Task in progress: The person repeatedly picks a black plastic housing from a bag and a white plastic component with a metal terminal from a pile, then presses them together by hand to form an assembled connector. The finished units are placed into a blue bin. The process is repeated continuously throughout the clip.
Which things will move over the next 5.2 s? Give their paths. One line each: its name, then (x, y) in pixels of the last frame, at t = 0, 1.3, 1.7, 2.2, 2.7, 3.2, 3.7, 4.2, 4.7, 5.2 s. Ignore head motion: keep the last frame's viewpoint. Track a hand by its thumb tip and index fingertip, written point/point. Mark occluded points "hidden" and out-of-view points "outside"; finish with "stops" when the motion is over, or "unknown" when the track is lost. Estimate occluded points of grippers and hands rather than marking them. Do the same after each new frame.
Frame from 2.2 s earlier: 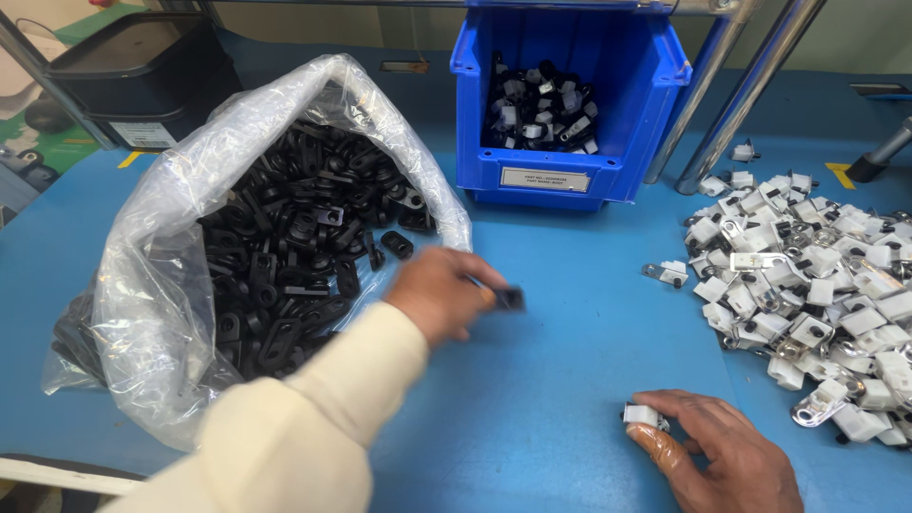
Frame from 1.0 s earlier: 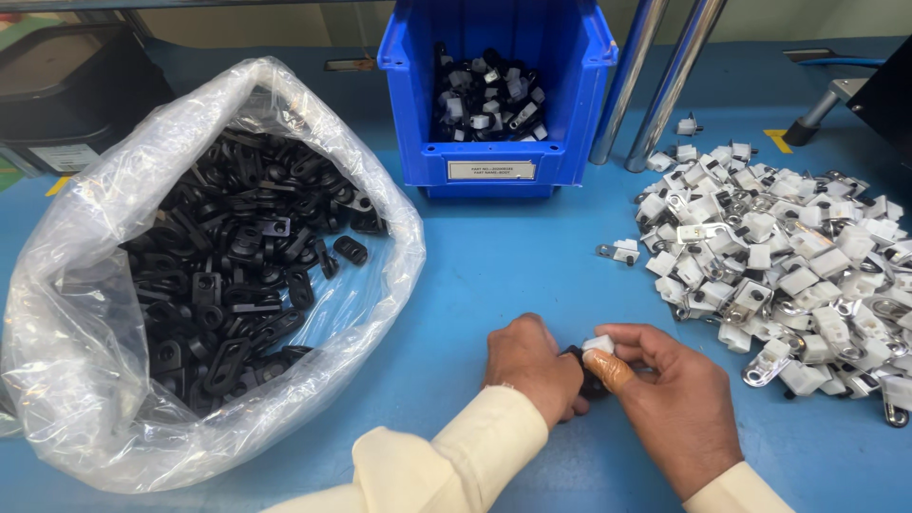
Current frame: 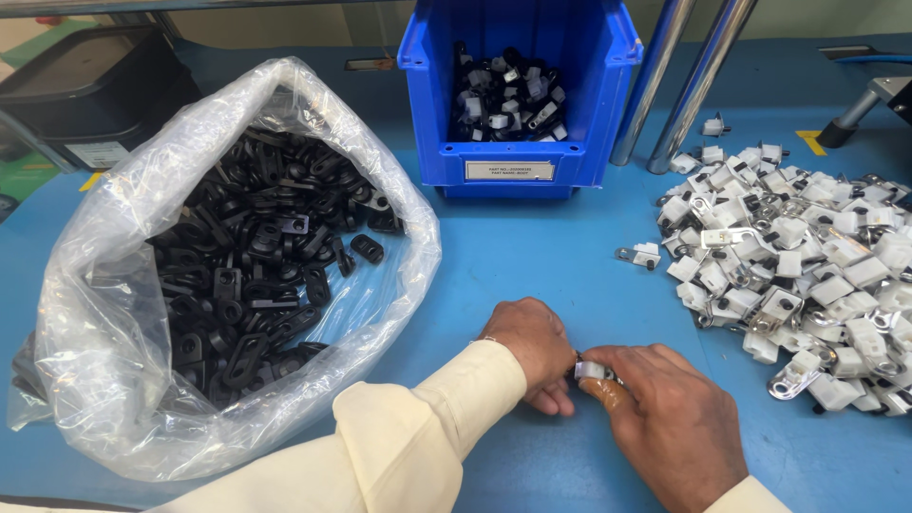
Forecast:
black plastic housing: (574, 370) (588, 377) (578, 367) (572, 352) (582, 359) (570, 357) (559, 350) (569, 357) (562, 357) (575, 355)
white component with metal terminal: (590, 370) (586, 343) (584, 345) (585, 353) (590, 344) (576, 347) (564, 348) (573, 356) (563, 359) (578, 356)
left hand: (567, 350)/(567, 371) (572, 359)/(562, 371) (581, 364)/(565, 350) (591, 376)/(556, 345) (593, 355)/(580, 377) (592, 367)/(572, 379) (575, 374)/(545, 349) (590, 377)/(570, 347) (581, 374)/(558, 350) (592, 378)/(578, 346)
right hand: (587, 381)/(589, 352) (588, 348)/(586, 333) (584, 344)/(582, 341) (585, 335)/(589, 349) (595, 331)/(594, 345) (580, 327)/(586, 351) (591, 330)/(590, 365) (592, 344)/(593, 375) (595, 373)/(582, 349) (604, 360)/(593, 376)

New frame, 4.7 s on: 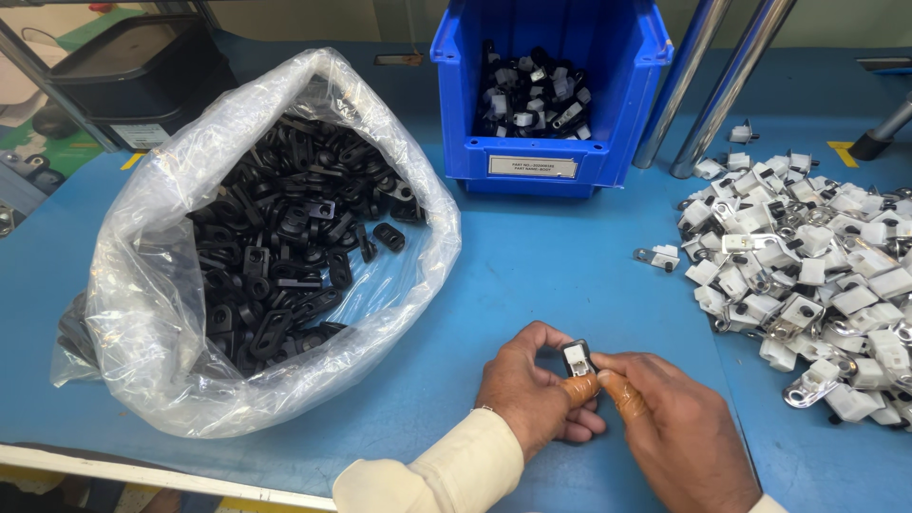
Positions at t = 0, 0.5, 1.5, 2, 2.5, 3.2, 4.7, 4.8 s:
black plastic housing: (576, 358) (589, 357) (579, 356) (580, 363) (588, 368) (610, 360) (613, 348) (617, 346)
white component with metal terminal: (577, 359) (592, 358) (577, 355) (575, 365) (580, 367) (613, 357) (621, 346) (620, 342)
left hand: (594, 376)/(572, 351) (605, 379)/(593, 347) (592, 374)/(565, 342) (606, 376)/(587, 357) (594, 368)/(595, 361) (604, 356)/(611, 366) (611, 353)/(613, 354) (612, 345)/(618, 355)
right hand: (609, 375)/(596, 351) (618, 363)/(605, 379) (609, 361)/(596, 375) (608, 370)/(601, 378) (629, 344)/(611, 370) (646, 333)/(628, 370) (644, 346)/(626, 363) (656, 352)/(629, 364)

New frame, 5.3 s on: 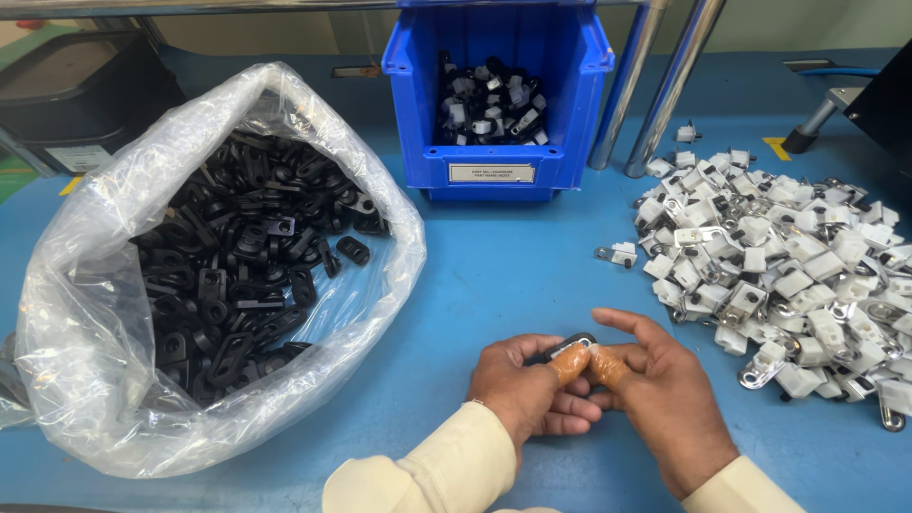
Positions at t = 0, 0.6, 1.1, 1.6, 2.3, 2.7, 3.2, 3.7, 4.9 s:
black plastic housing: (569, 349) (545, 361) hidden hidden hidden hidden hidden hidden hidden
black plastic housing: (353, 251) (353, 251) (353, 251) (373, 261) (444, 289) (495, 331) (507, 354) (544, 364) (547, 368)
white component with metal terminal: (621, 254) (621, 254) (588, 298) (559, 334) (618, 377) (615, 393) (608, 399) (617, 344) (564, 364)
left hand: (579, 351)/(572, 352) (566, 375)/(547, 351) (360, 285)/(361, 283) (368, 273)/(377, 255) (444, 266)/(436, 274) (488, 314)/(466, 311) (505, 344)/(484, 334) (535, 353)/(516, 357) (533, 369)/(539, 381)
right hand: (593, 355)/(587, 329) (585, 347)/(575, 352) (615, 250)/(616, 225) (562, 373)/(561, 355) (623, 406)/(635, 392) (639, 399)/(651, 381) (603, 413)/(617, 373) (614, 354)/(627, 332) (564, 378)/(566, 346)

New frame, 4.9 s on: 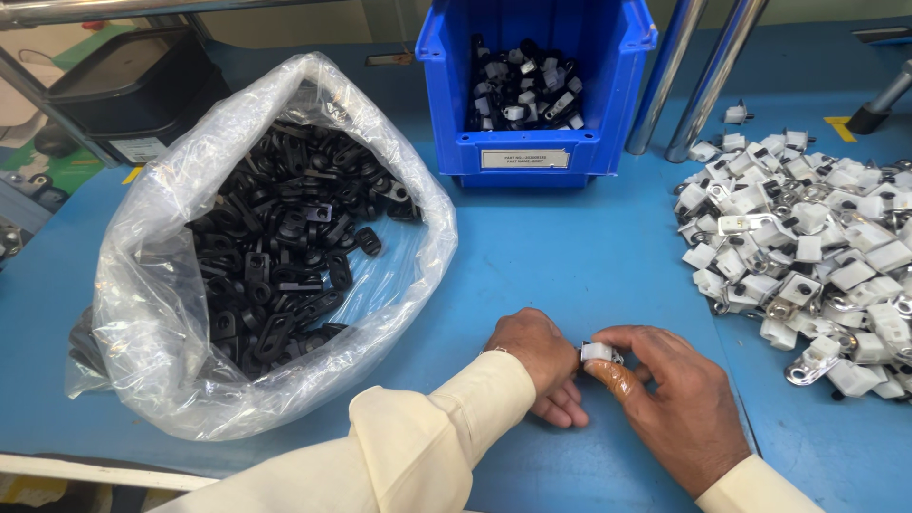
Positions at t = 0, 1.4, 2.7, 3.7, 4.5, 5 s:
black plastic housing: (580, 356) (570, 349) (563, 353) (564, 349) (554, 336) (568, 336)
white component with metal terminal: (597, 353) (584, 339) (567, 334) (569, 330) (554, 329) (564, 331)
left hand: (565, 357)/(571, 370) (563, 378)/(560, 374) (556, 360)/(543, 334) (576, 342)/(562, 368) (568, 351)/(536, 332) (579, 350)/(559, 324)
right hand: (597, 367)/(600, 335) (595, 349)/(585, 328) (565, 332)/(558, 323) (568, 323)/(573, 338) (580, 318)/(580, 348) (598, 331)/(584, 333)

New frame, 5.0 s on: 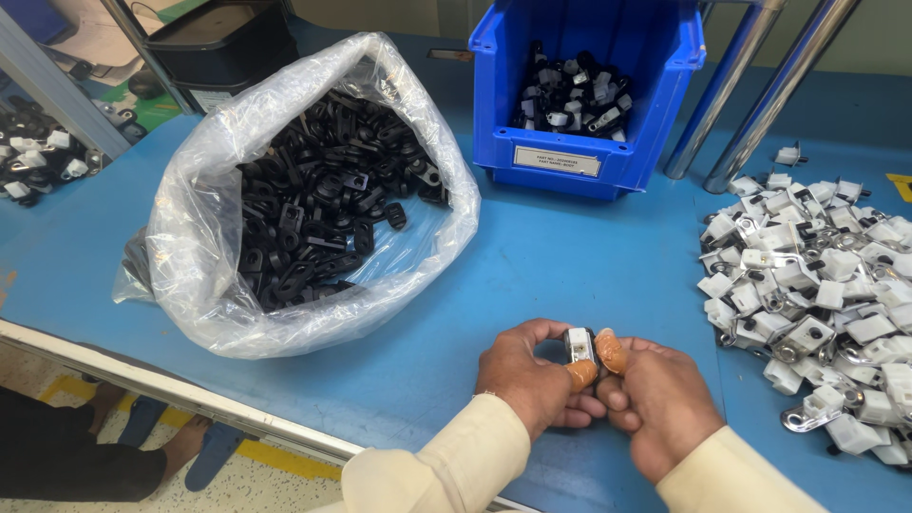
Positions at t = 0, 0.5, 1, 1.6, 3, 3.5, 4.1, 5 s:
black plastic housing: (581, 349) (575, 345) (586, 350) (586, 365) (617, 341) (605, 361) (595, 362) (609, 371)
white component with metal terminal: (579, 345) (572, 338) (580, 343) (584, 365) (618, 336) (611, 356) (597, 357) (607, 366)
left hand: (590, 364)/(575, 336) (585, 357)/(568, 325) (596, 359)/(579, 327) (606, 361)/(595, 351) (614, 343)/(609, 359) (617, 363)/(596, 371) (606, 370)/(588, 372) (626, 387)/(594, 348)
right hand: (614, 352)/(599, 351) (619, 347)/(601, 363) (624, 351)/(608, 364) (620, 358)/(613, 368) (653, 336)/(625, 350) (636, 338)/(625, 357) (632, 372)/(616, 344) (634, 348)/(621, 354)

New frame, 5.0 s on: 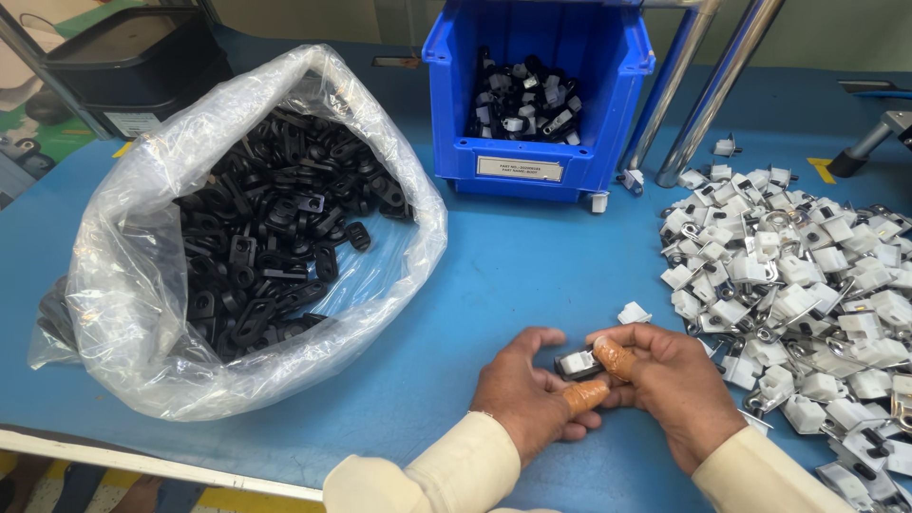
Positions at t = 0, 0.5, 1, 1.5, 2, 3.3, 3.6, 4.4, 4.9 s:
black plastic housing: (579, 366) (568, 397) (551, 236) (528, 296) hidden hidden hidden hidden hidden
white component with metal terminal: (577, 363) (564, 389) hidden hidden hidden hidden hidden hidden hidden
black plastic housing: (358, 237) (358, 237) (358, 237) (369, 250) (379, 261) (483, 326) (489, 328) (507, 334) (554, 362)
white component with metal terminal: (633, 315) (633, 315) (647, 322) (644, 325) (644, 325) (572, 351) (599, 379) (603, 356) (604, 342)
left hand: (598, 383)/(563, 347) (548, 389)/(545, 368) (367, 256)/(362, 247) (377, 253)/(375, 239) (394, 273)/(371, 254) (479, 350)/(471, 325) (449, 351)/(467, 327) (506, 356)/(495, 345) (548, 345)/(532, 347)
right hand: (600, 342)/(589, 349) (575, 355)/(570, 361) (653, 311)/(652, 302) (515, 320)/(506, 286) (586, 248)/(591, 237) (577, 365)/(574, 338) (597, 401)/(594, 367) (594, 370)/(608, 328) (596, 351)/(607, 330)

